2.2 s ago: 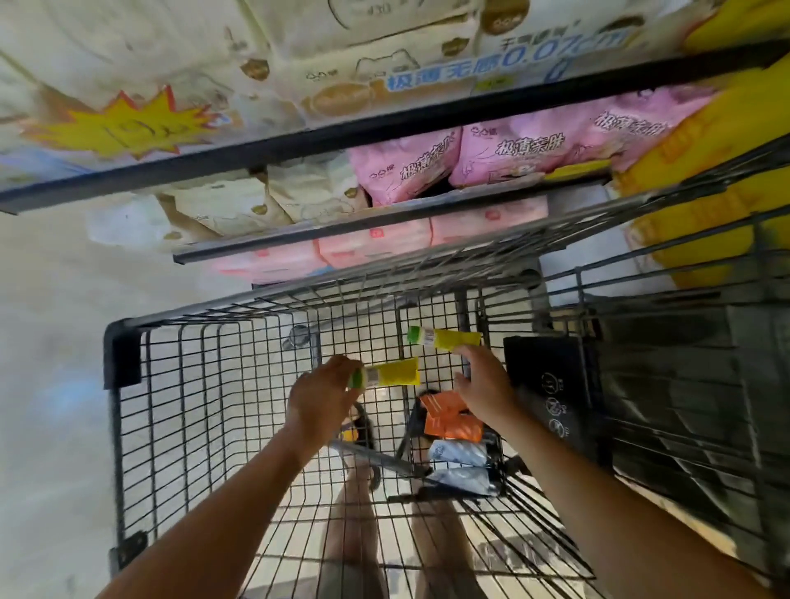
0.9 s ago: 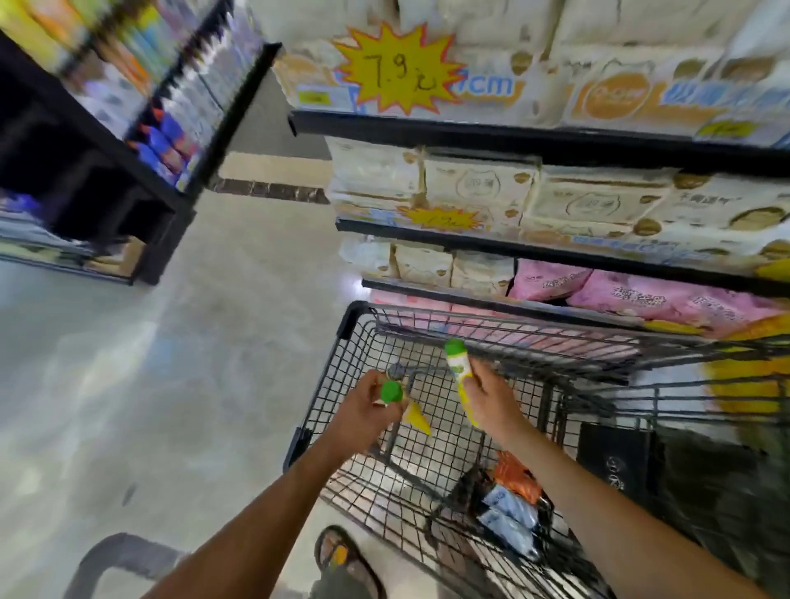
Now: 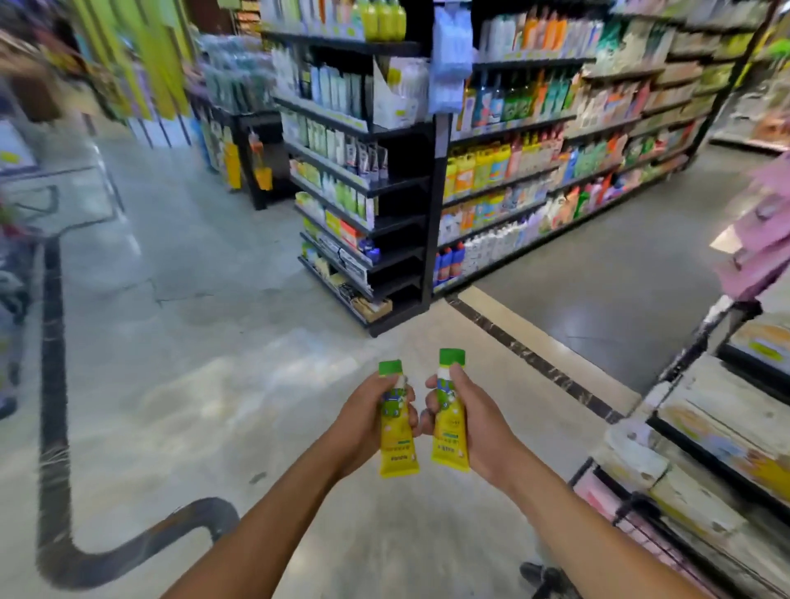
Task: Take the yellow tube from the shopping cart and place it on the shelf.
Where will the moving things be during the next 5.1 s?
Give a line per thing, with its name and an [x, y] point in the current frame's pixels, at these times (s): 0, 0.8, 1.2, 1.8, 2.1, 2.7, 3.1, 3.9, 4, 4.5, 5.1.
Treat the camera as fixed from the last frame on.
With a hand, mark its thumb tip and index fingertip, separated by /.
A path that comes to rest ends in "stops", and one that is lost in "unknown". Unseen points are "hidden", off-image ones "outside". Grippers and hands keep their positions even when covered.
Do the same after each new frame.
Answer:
yellow tube with green cap: [451, 411] [293, 246] [248, 212] [255, 167] [277, 153] [320, 130] [331, 126] [367, 100] [368, 98] [369, 103] [374, 107]
yellow tube with green cap: [396, 420] [259, 256] [220, 220] [221, 169] [242, 148] [303, 130] [313, 113] stops
left hand: [403, 380]/[407, 389] [251, 222]/[265, 239] [209, 195]/[224, 206] [218, 152]/[226, 159] [242, 133]/[248, 141] [304, 110]/[314, 129] [319, 100]/[325, 114] stops
right hand: [446, 366]/[426, 387] [283, 207]/[275, 235] [239, 181]/[234, 204] [248, 140]/[242, 159] [274, 129]/[265, 144] [317, 102]/[315, 124] [332, 103]/[326, 120] [359, 97]/[364, 93] [360, 96]/[365, 92] [361, 97]/[369, 88] [367, 101]/[374, 89]

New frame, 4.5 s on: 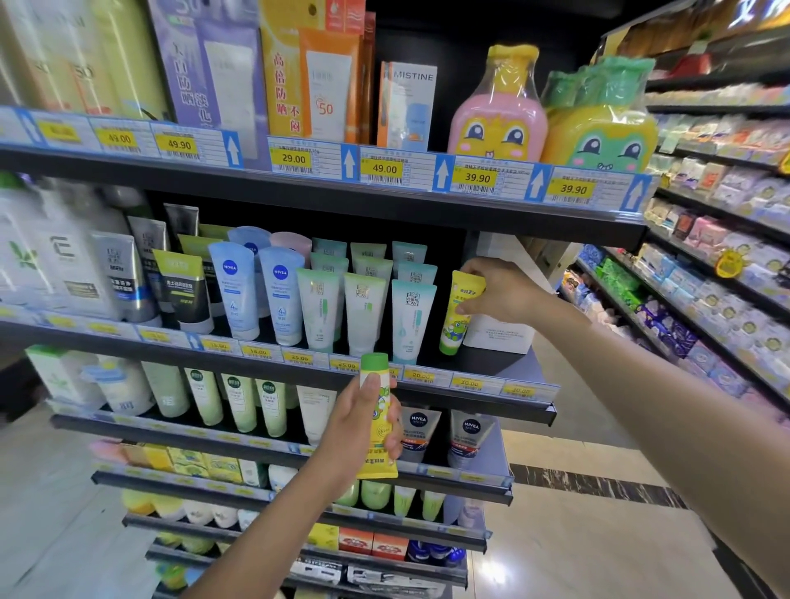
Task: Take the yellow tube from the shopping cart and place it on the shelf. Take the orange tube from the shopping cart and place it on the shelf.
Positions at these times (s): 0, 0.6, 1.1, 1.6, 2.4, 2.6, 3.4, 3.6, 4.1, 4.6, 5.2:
yellow tube with green cap: [459, 312] [452, 311] [453, 311] [453, 292] [453, 292] [453, 292] [453, 292] [453, 292] [453, 292] hidden hidden
yellow tube with green cap: [377, 416] [372, 421] [387, 421] [411, 378] [458, 300] [456, 314] [454, 328] [454, 329] [464, 332] hidden hidden
left hand: [381, 371]/[397, 399] [376, 377]/[389, 394] [391, 373]/[409, 399] [388, 340]/[422, 344] [389, 400]/[382, 357] [388, 405]/[381, 359] [390, 406]/[382, 361] [395, 407]/[384, 360] [507, 477]/[493, 417] outside unknown
right hand: [457, 310]/[461, 282] [455, 310]/[451, 276] [469, 312]/[465, 271] [416, 399]/[429, 361] [462, 281]/[468, 258] [458, 294]/[462, 276] [455, 323]/[459, 297] [465, 330]/[471, 299] [616, 444]/[619, 396] outside unknown

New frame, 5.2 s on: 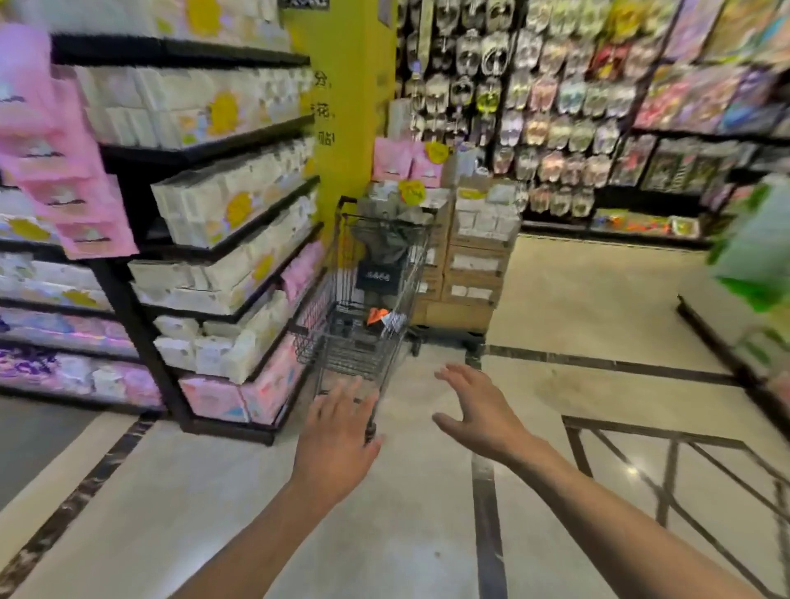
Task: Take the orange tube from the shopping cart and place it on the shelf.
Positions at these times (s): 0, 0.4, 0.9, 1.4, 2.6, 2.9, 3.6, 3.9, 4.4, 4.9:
orange L'Oreal tube: [381, 316] [381, 316] [381, 316] [381, 316] [381, 316] [381, 316] [375, 321] [376, 322] [378, 326] [360, 307]
orange L'Oreal tube: [373, 316] [373, 316] [373, 316] [373, 316] [373, 316] [372, 316] [360, 316] [364, 324] [365, 322] [355, 314]
left hand: [378, 456]/[367, 408] [417, 373]/[414, 346] [435, 301]/[430, 286] [408, 268]/[402, 258] [373, 306]/[369, 306] [373, 311]/[371, 315] [356, 312]/[359, 313] [359, 318]/[359, 322] [357, 312]/[359, 316] [344, 302]/[345, 308]
right hand: [431, 415]/[437, 370] [460, 364]/[467, 343] [467, 296]/[467, 286] [431, 253]/[428, 248] [390, 301]/[379, 301] [390, 303]/[380, 304] [379, 315]/[370, 315] [381, 317]/[370, 318] [380, 319]/[373, 320] [362, 303]/[358, 303]

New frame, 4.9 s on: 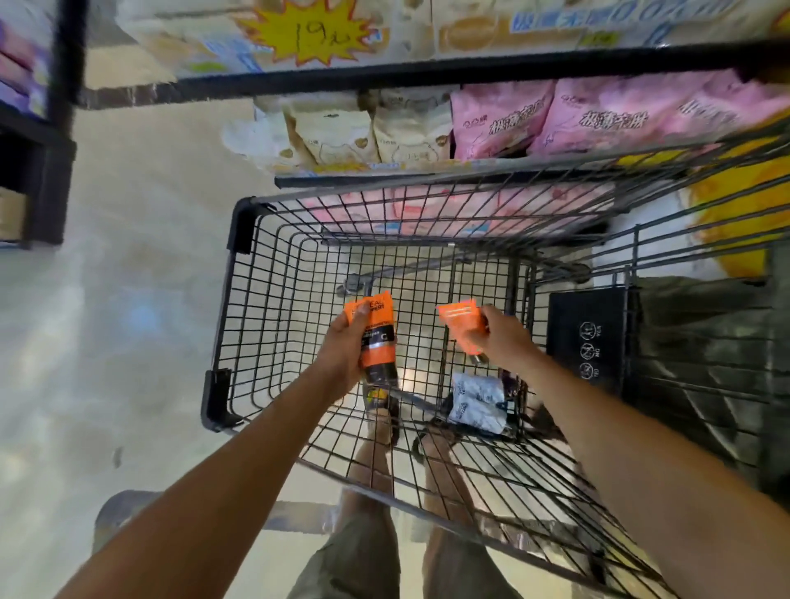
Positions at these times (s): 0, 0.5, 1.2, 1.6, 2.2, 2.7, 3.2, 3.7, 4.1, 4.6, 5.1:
orange L'Oreal tube: [467, 329] [353, 287] outside hidden outside outside outside hidden hidden hidden hidden
orange L'Oreal tube: [374, 337] [288, 330] outside outside outside outside outside outside outside outside outside
left hand: [365, 307]/[375, 310] [281, 347]/[286, 302] outside outside outside outside outside outside outside outside outside
right hand: [468, 334]/[474, 322] [366, 278]/[362, 270] outside outside outside outside outside outside outside outside outside

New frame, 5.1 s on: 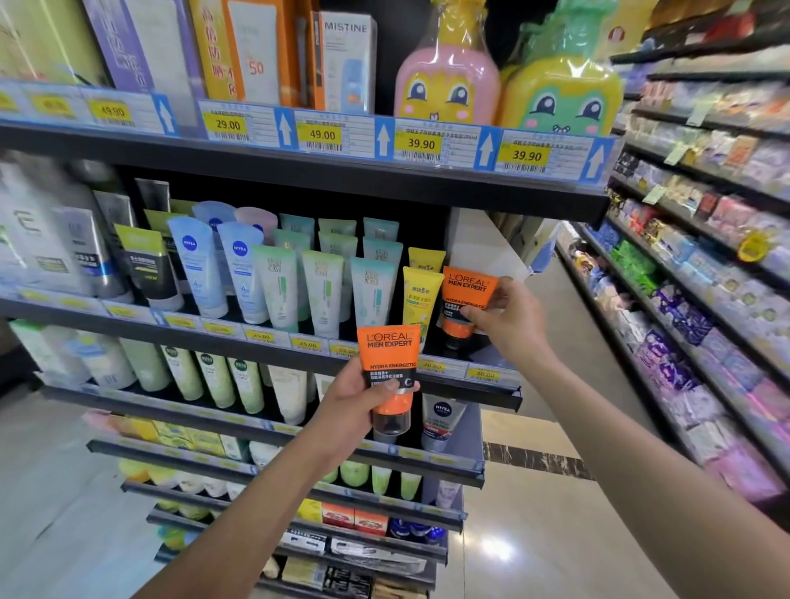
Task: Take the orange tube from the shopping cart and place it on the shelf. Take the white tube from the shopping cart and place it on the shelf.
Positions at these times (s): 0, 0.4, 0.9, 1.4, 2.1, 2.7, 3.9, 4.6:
orange L'Oreal tube: [463, 308] [474, 294] [474, 294] [474, 294] [474, 294] [474, 294] hidden hidden
orange L'Oreal tube: [390, 378] [409, 379] [456, 371] [476, 306] [465, 324] [465, 323] hidden hidden
left hand: [391, 388]/[394, 359] [411, 389]/[414, 358] [460, 376]/[460, 345] [394, 388]/[395, 344] [381, 398]/[390, 349] [399, 394]/[391, 348] unknown
right hand: [463, 309]/[479, 292] [476, 313]/[503, 285] [476, 332]/[478, 334] [500, 273]/[502, 276] [484, 300]/[484, 298] [492, 317]/[493, 311] unknown

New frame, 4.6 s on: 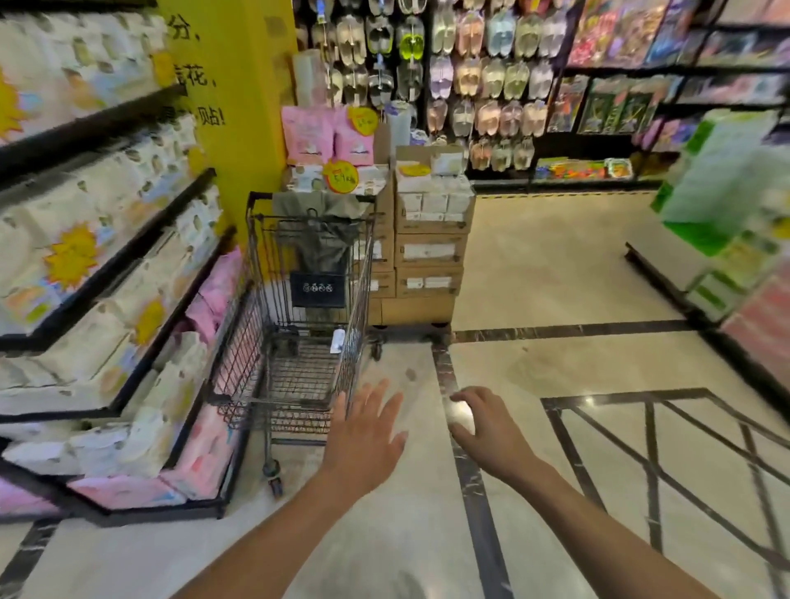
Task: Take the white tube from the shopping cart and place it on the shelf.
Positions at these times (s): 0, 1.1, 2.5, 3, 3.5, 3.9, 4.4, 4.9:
white L'Oreal tube: [336, 341] [336, 341] [336, 341] [330, 336] [310, 303] [306, 287] [301, 264] [296, 252]
white L'Oreal tube: [342, 342] [342, 342] hidden [342, 332] [318, 313] [300, 290] [288, 285] [286, 276]
left hand: [404, 436]/[393, 402] [333, 280]/[323, 269] unknown
right hand: [451, 426]/[453, 400] [359, 264]/[351, 258] [342, 334]/[331, 340] [333, 327]/[328, 332] [318, 298]/[307, 301] [315, 285]/[305, 287] [309, 268]/[302, 270] [300, 258]/[292, 261]

